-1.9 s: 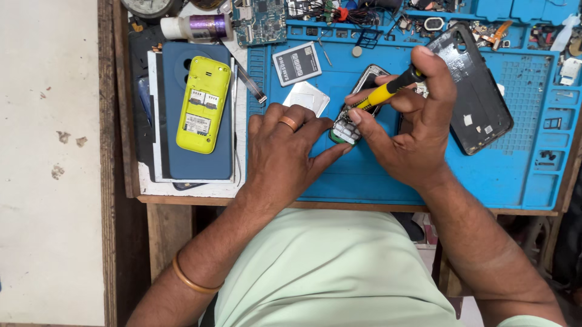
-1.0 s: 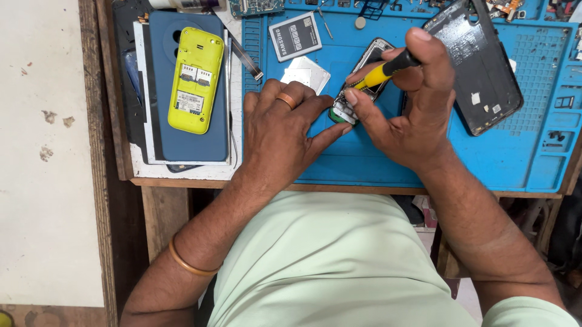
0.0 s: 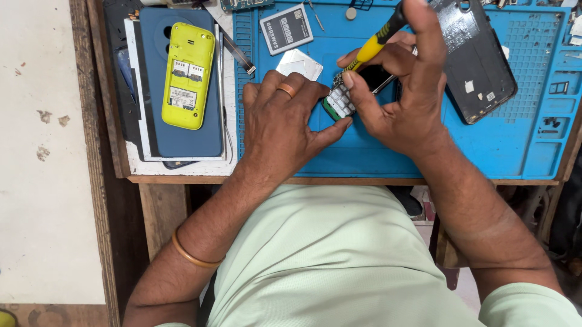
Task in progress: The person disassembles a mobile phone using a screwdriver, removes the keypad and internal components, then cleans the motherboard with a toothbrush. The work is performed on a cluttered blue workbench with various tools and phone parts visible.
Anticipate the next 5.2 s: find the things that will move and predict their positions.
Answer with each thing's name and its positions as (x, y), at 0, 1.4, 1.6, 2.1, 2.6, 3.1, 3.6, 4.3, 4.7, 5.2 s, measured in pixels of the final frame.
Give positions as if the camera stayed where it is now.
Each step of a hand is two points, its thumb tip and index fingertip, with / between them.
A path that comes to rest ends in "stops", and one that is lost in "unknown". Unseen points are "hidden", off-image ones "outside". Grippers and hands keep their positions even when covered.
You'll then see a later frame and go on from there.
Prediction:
yellow and black screwdriver: (371, 48) (367, 48) (369, 47) (370, 51) (370, 50) (371, 50) (376, 51) (376, 53) (386, 49) (386, 43)
right hand: (349, 70)/(406, 7) (347, 70)/(398, 21) (343, 70)/(399, 16) (343, 71)/(404, 13) (345, 69)/(401, 11) (341, 77)/(404, 14) (347, 76)/(413, 19) (349, 74)/(415, 14) (357, 72)/(424, 11) (355, 66)/(431, 6)

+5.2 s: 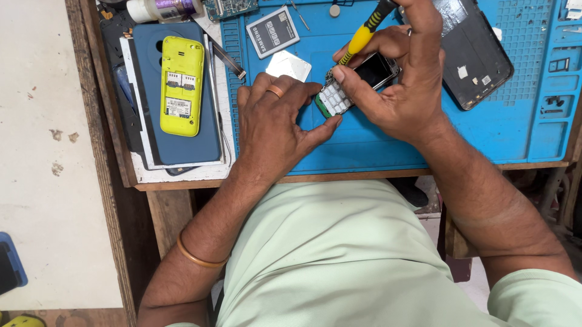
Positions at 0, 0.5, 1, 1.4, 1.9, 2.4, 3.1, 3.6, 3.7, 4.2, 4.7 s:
yellow and black screwdriver: (361, 38) (362, 37) (352, 54) (351, 55) (355, 51) (357, 50) (356, 51) (354, 56) (356, 53) (356, 49) (362, 45)
right hand: (337, 63)/outside (337, 62)/(394, 1) (329, 77)/(378, 20) (327, 74)/(372, 16) (331, 70)/(382, 12) (332, 71)/(389, 11) (334, 68)/(384, 12) (330, 73)/(374, 17) (328, 75)/(381, 19) (329, 70)/(384, 13) (334, 64)/(394, 12)

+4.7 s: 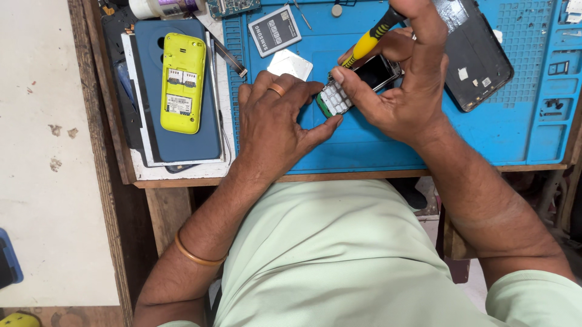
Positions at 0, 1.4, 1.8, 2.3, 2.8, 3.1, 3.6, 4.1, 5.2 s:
yellow and black screwdriver: (365, 45) (357, 55) (363, 50) (359, 50) (364, 47) (361, 49) (358, 47) (351, 59) (348, 61)
opened keypad phone with green end: (356, 84) (354, 88) (356, 86) (355, 87) (357, 89) (357, 90) (353, 81) (343, 77) (348, 85)
left hand: (339, 122)/(320, 90) (339, 122)/(320, 90) (340, 121)/(321, 89) (340, 123)/(320, 91) (341, 126)/(323, 91) (340, 125)/(321, 90) (344, 125)/(318, 94) (348, 130)/(311, 102) (343, 125)/(316, 92)
right hand: (337, 63)/(398, 11) (339, 71)/(384, 17) (342, 68)/(396, 10) (339, 70)/(389, 12) (344, 66)/(390, 6) (343, 68)/(391, 9) (333, 68)/(384, 13) (327, 79)/(379, 21) (322, 80)/(370, 26)

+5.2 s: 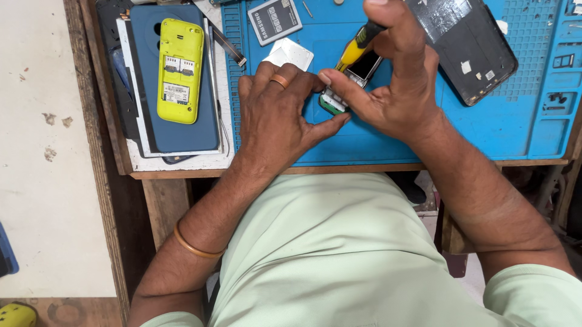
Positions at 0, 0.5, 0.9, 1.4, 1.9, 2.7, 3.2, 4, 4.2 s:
yellow and black screwdriver: (353, 51) (354, 50) (358, 46) (369, 36) (363, 41) (354, 50) (354, 51) (358, 51) (359, 38)
right hand: (326, 72)/(377, 14) (334, 75)/(378, 2) (336, 73)/(384, 2) (343, 60)/outside (338, 63)/outside (325, 75)/(377, 12) (334, 75)/(376, 6) (341, 70)/(380, 8) (335, 71)/(383, 9)

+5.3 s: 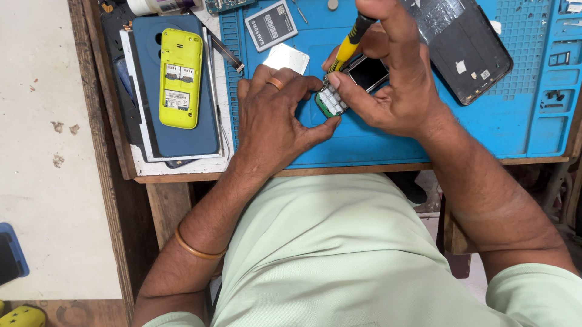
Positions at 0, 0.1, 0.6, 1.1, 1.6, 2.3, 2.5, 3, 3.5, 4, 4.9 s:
yellow and black screwdriver: (347, 48) (348, 49) (357, 36) (363, 29) (357, 29) (382, 14) (386, 16) (393, 15) (408, 19) stops
opened keypad phone with green end: (351, 85) (351, 85) (356, 82) (358, 81) (356, 81) (350, 81) (351, 77) (356, 87) (350, 81) (335, 71) (339, 69)
left hand: (337, 121)/(318, 89) (337, 121)/(318, 88) (337, 121)/(319, 89) (335, 121)/(320, 88) (336, 121)/(319, 89) (333, 118)/(316, 89) (324, 109)/(315, 94) (332, 113)/(322, 104) (320, 113)/(319, 104) (329, 117)/(323, 105) (331, 97)/(313, 69)
right hand: (329, 71)/(371, 10) (332, 72)/(374, 10) (340, 64)/(388, 2) (342, 58)/outside (338, 59)/outside (366, 39)/outside (382, 33)/outside (382, 33)/outside (426, 16)/outside (426, 12)/outside (381, 48)/outside

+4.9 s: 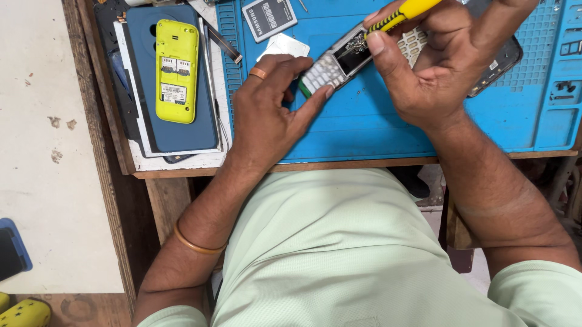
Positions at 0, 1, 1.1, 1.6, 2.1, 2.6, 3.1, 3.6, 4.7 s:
yellow and black screwdriver: (409, 10) outside outside (404, 18) (396, 3) outside outside outside (367, 38)
opened keypad phone with green end: (336, 62) (323, 66) stops
left hand: (329, 91)/(310, 63) (222, 127)/(212, 112) (223, 126)/(214, 112) (194, 110)/(188, 97) (218, 99)/(219, 86) (307, 280)/(324, 277) (311, 314)/(331, 302) (303, 315)/(300, 297) (340, 119)/(313, 48)
right hand: (380, 39)/outside (399, 20)/outside (402, 18)/outside (373, 48)/outside (358, 42)/outside (404, 16)/outside (406, 17)/outside (403, 14)/outside (344, 65)/outside

